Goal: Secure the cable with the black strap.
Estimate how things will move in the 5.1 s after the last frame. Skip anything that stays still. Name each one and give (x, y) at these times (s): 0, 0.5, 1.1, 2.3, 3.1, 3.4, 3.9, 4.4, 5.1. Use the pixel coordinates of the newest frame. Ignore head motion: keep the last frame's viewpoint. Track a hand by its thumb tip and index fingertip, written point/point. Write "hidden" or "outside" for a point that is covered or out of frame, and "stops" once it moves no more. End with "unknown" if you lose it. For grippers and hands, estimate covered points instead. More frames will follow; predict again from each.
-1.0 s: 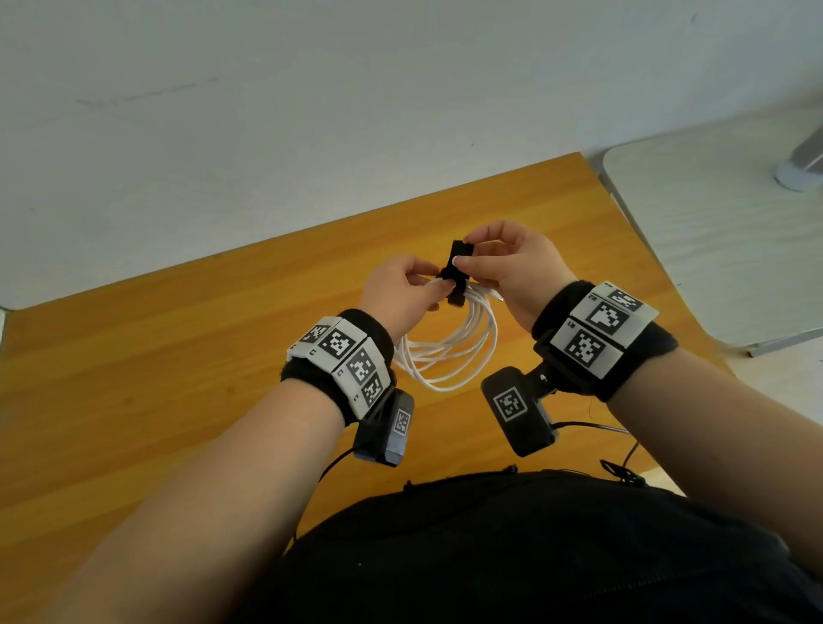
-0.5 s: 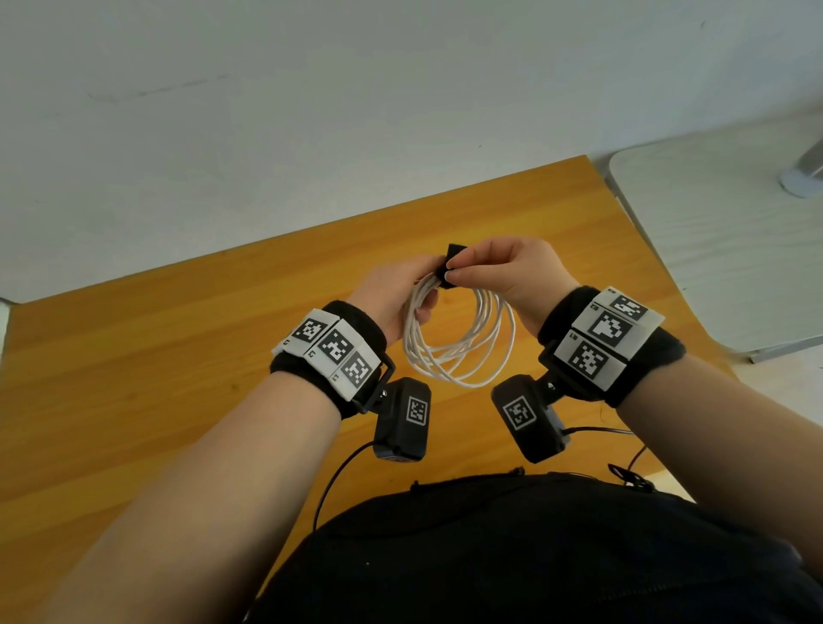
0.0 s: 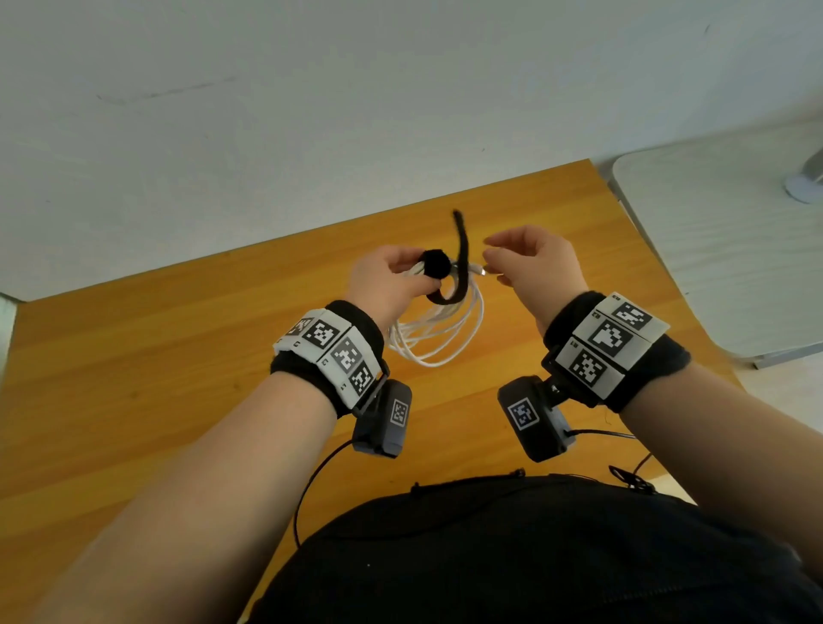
coiled white cable: (437, 316) (451, 311) (467, 322) (450, 333) (456, 326) (461, 325) (471, 346) (469, 342) (454, 337)
black velcro strap: (445, 268) (454, 289) (479, 300) (460, 261) (457, 280) (477, 288) (495, 308) (499, 305) (472, 276)
left hand: (435, 278)/(424, 251) (465, 290)/(465, 265) (490, 304)/(488, 278) (458, 281)/(446, 281) (461, 277)/(451, 271) (480, 291)/(475, 271) (497, 314)/(499, 290) (497, 322)/(499, 295) (465, 278)/(455, 278)
right hand: (487, 250)/(484, 242) (479, 266)/(462, 269) (476, 283)/(471, 287) (461, 271)/(462, 265) (491, 281)/(474, 280) (492, 250)/(479, 274) (487, 292)/(484, 317) (490, 300)/(492, 296) (476, 265)/(483, 258)

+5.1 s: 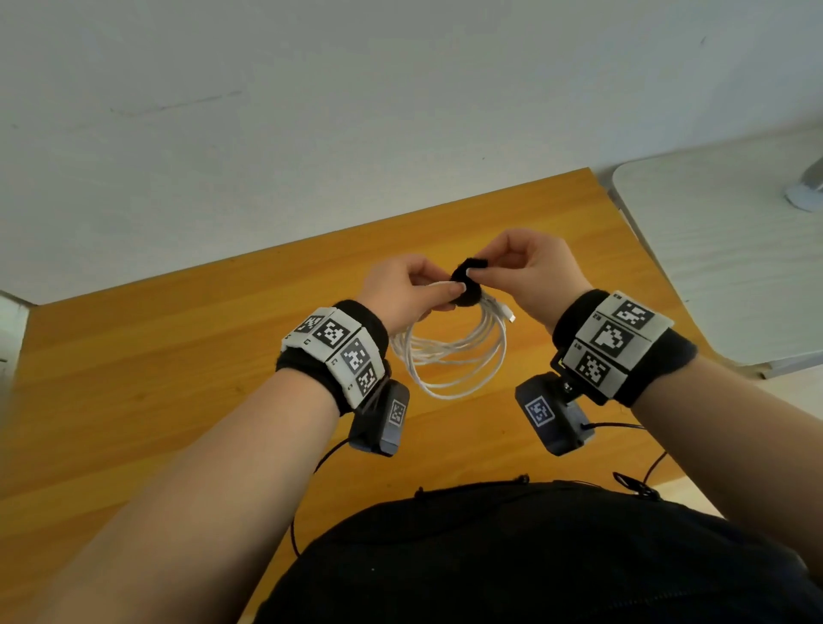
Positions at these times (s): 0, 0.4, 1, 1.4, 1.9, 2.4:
coiled white cable: (450, 342) (436, 336) (395, 302) (388, 274) (365, 268) (363, 272)
black velcro strap: (468, 282) (437, 277) (383, 249) (382, 232) (359, 236) (359, 240)
left hand: (462, 284)/(452, 284) (427, 271)/(430, 266) (365, 249)/(370, 244) (361, 278)/(351, 266) (340, 271)/(331, 262) (341, 273)/(324, 269)
right hand: (471, 271)/(479, 265) (442, 269)/(438, 275) (408, 243)/(398, 256) (404, 221)/(402, 234) (384, 259)/(394, 235) (382, 261)/(396, 244)

